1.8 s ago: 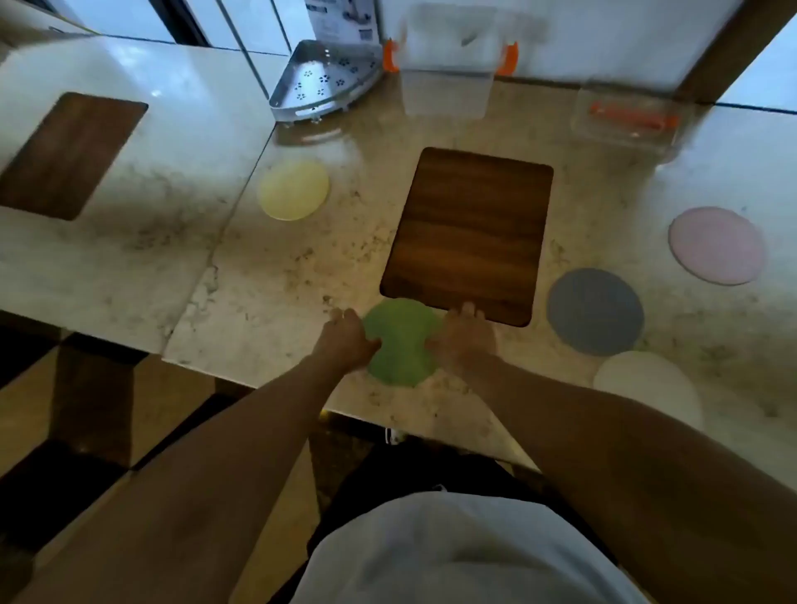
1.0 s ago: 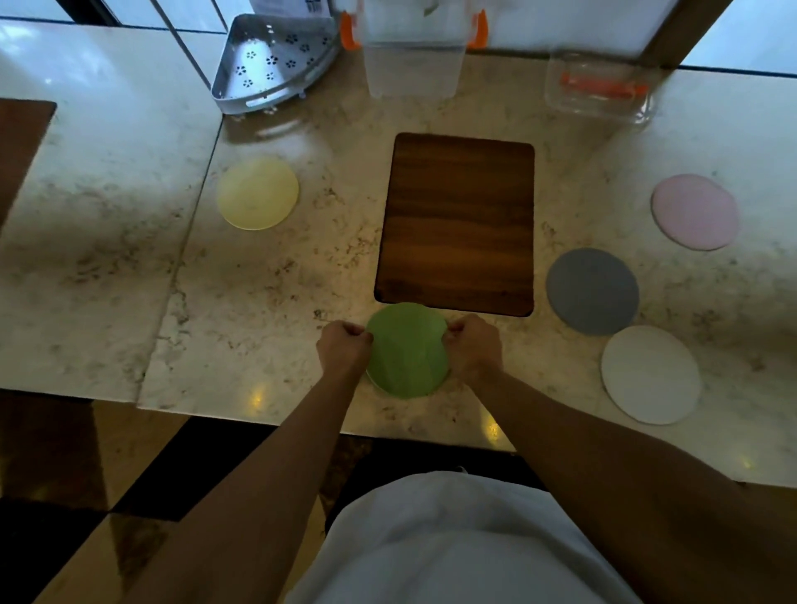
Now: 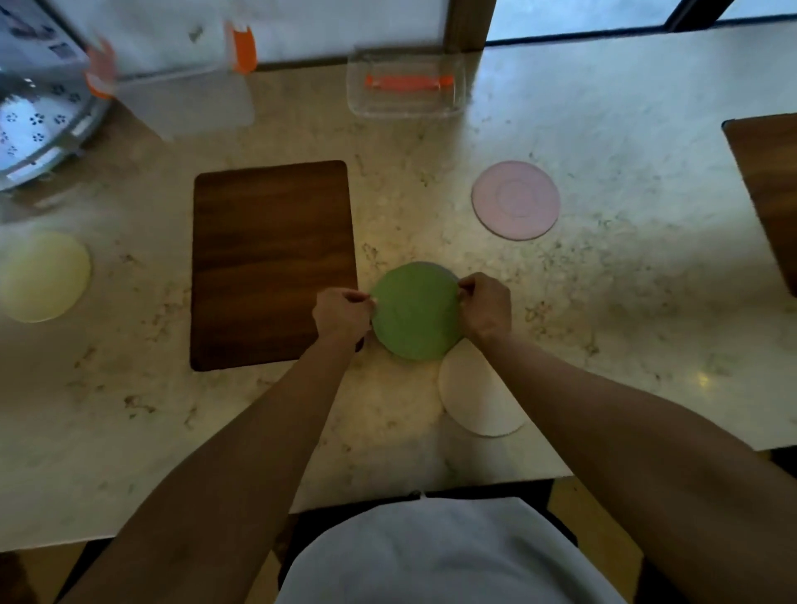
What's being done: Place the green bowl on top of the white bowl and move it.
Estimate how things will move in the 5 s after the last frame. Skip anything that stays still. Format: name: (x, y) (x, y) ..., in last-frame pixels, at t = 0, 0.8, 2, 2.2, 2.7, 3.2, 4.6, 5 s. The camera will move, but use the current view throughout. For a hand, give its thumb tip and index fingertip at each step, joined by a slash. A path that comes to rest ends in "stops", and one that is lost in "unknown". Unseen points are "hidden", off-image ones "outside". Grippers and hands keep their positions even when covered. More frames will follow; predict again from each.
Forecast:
green round silicone mat: (417, 311) (423, 306) (468, 347) (486, 371) (492, 389) (494, 391) (493, 391) (503, 354)
left hand: (375, 302)/(367, 301) (379, 303)/(375, 304) (426, 329)/(420, 332) (444, 353)/(441, 358) (446, 373)/(442, 378) (441, 374)/(442, 386) (457, 368)/(449, 365) (465, 334)/(468, 331)
right hand: (465, 290)/(460, 284) (468, 284)/(467, 289) (519, 327)/(512, 322) (540, 355)/(534, 349) (543, 376)/(536, 372) (546, 374)/(541, 377) (535, 380)/(531, 388) (541, 339)/(536, 348)

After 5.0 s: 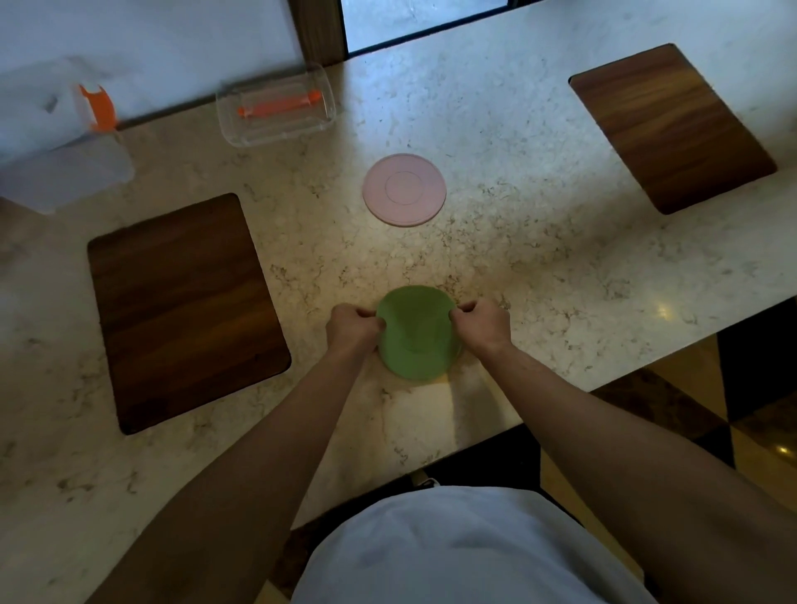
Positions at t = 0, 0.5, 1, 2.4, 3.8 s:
green round silicone mat: (417, 333) (409, 224) (405, 184) (405, 189) (136, 368)
left hand: (381, 323)/(381, 320) (376, 222)/(374, 217) (369, 190)/(367, 186) (370, 183)/(365, 185) (89, 370)/(87, 376)
right hand: (451, 309)/(448, 319) (445, 202)/(439, 209) (438, 164)/(438, 166) (437, 170)/(442, 185) (166, 335)/(168, 347)

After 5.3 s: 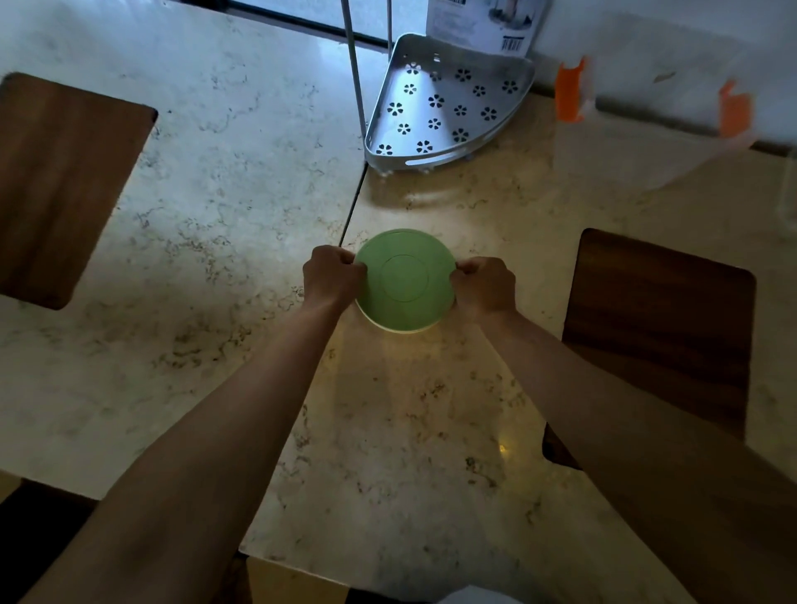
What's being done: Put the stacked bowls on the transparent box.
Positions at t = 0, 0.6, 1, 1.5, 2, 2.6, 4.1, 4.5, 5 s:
green round silicone mat: (405, 279) (406, 282) (406, 283) (406, 284) (404, 288) (468, 319) (684, 326) (689, 235) (734, 51)
left hand: (358, 274)/(364, 278) (354, 280)/(354, 289) (357, 281)/(356, 290) (368, 277)/(356, 274) (369, 281)/(365, 276) (430, 309)/(428, 300) (671, 290)/(636, 282) (680, 199)/(647, 192) (699, 14)/(687, 19)
right hand: (456, 272)/(450, 267) (456, 281)/(450, 288) (461, 282)/(454, 281) (450, 269)/(463, 279) (448, 277)/(448, 290) (529, 317)/(524, 318) (767, 321)/(773, 333) (780, 217)/(770, 236) outside

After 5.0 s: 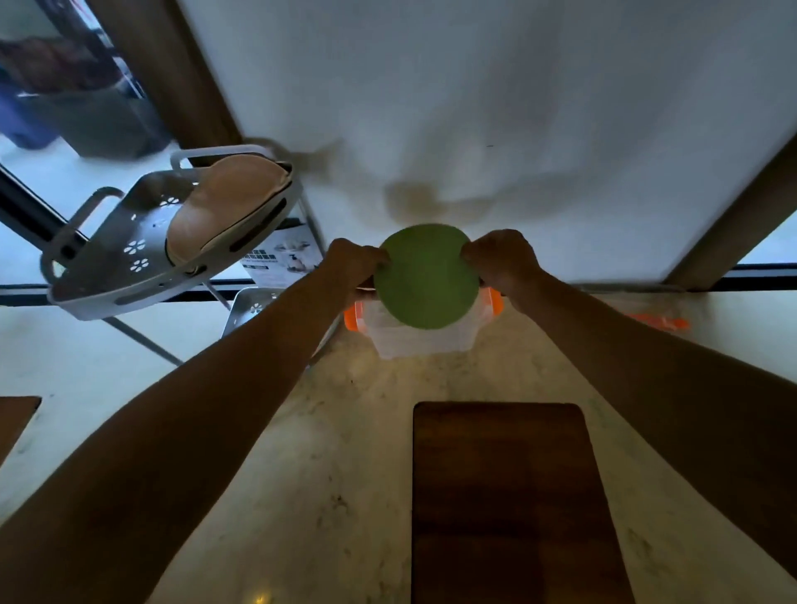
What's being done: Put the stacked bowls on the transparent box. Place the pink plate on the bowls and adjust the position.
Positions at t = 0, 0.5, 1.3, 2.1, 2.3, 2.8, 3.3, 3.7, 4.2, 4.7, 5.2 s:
green round silicone mat: (426, 275) (414, 257) (419, 281) (421, 286) (420, 286) (420, 285) (403, 299) stops
yellow round silicone mat: hidden (410, 213) (417, 245) (419, 250) (419, 249) (419, 248) (407, 249) hidden hidden hidden hidden
peach-pink lettered mats with hanging loops: (225, 208) (225, 208) (225, 208) (225, 208) (225, 208) (225, 208) (225, 208) (225, 208) (234, 193) (239, 199) (232, 184)
left hand: (386, 263)/(385, 265) (373, 254)/(370, 249) (381, 277)/(378, 269) (384, 276)/(373, 275) (383, 275)/(371, 276) (379, 260)/(368, 268) (361, 254)/(339, 225) (295, 249)/(277, 222) (239, 230)/(226, 209) (240, 213)/(256, 215) (200, 213)/(211, 204)
right hand: (468, 250)/(467, 258) (456, 256)/(454, 246) (454, 272)/(460, 265) (457, 271)/(461, 264) (457, 268)/(462, 264) (453, 264)/(466, 255) (408, 267)/(442, 245) (330, 253)/(378, 219) (237, 207)/(273, 243) (263, 197)/(263, 215) (207, 172)/(219, 184)

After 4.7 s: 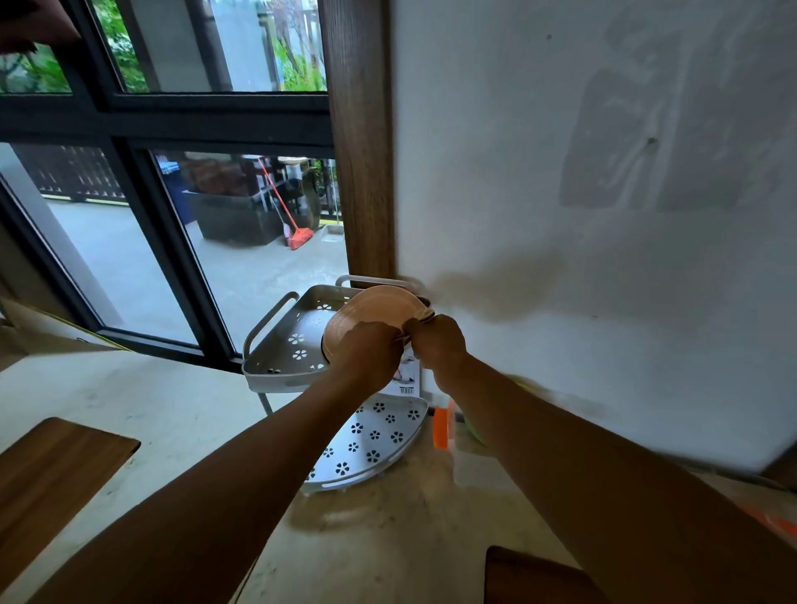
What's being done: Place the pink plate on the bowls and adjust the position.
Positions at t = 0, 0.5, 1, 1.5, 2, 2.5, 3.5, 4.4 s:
peach-pink lettered mats with hanging loops: (375, 315) (381, 306) (387, 314) (388, 304) (448, 291) (533, 415) (589, 438) (535, 389)
left hand: (394, 333)/(403, 335) (379, 331)/(387, 326) (374, 346)/(378, 340) (368, 330)/(371, 324) (456, 335)/(434, 315) (548, 324)/(519, 311) (614, 371)/(608, 382) (507, 363)/(501, 368)
right hand: (411, 324)/(409, 337) (394, 305)/(393, 312) (401, 317)/(400, 320) (397, 299)/(400, 303) (464, 275)/(458, 274) (581, 352)/(566, 360) (678, 414)/(648, 381) (575, 361)/(566, 357)

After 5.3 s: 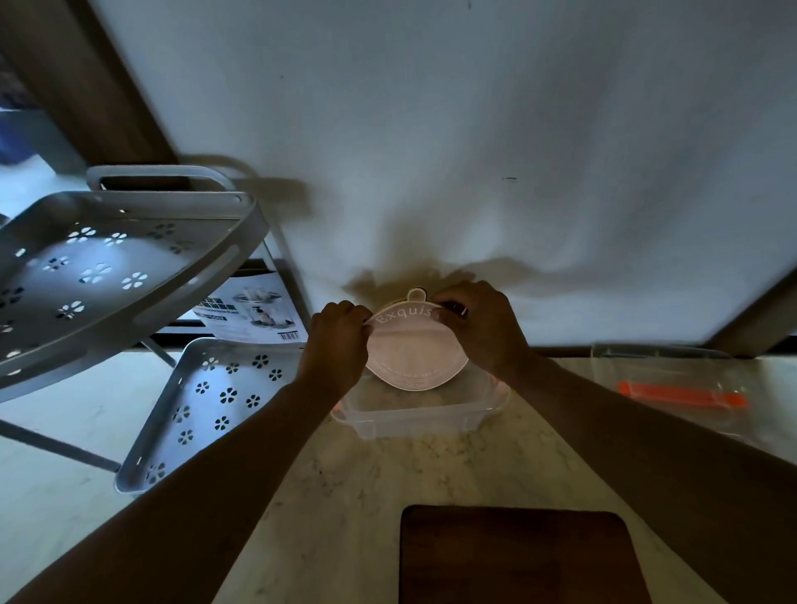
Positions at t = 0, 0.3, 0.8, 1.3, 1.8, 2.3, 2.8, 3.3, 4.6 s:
peach-pink lettered mats with hanging loops: (415, 346) (416, 346) (415, 347) (416, 346) (414, 347) (417, 351) (415, 328) (410, 352) (410, 348)
left hand: (363, 323)/(366, 323) (365, 324)/(367, 320) (361, 328)/(366, 323) (364, 323)/(366, 323) (366, 327)/(370, 307) (376, 338)/(374, 322) (367, 316)/(367, 308) (372, 333)/(372, 324) (365, 328)/(366, 321)
right hand: (433, 311)/(431, 306) (437, 309)/(434, 298) (446, 324)/(447, 300) (449, 318)/(450, 310) (448, 325)/(448, 304) (449, 327)/(448, 308) (444, 308)/(438, 290) (442, 337)/(439, 314) (441, 330)/(436, 313)

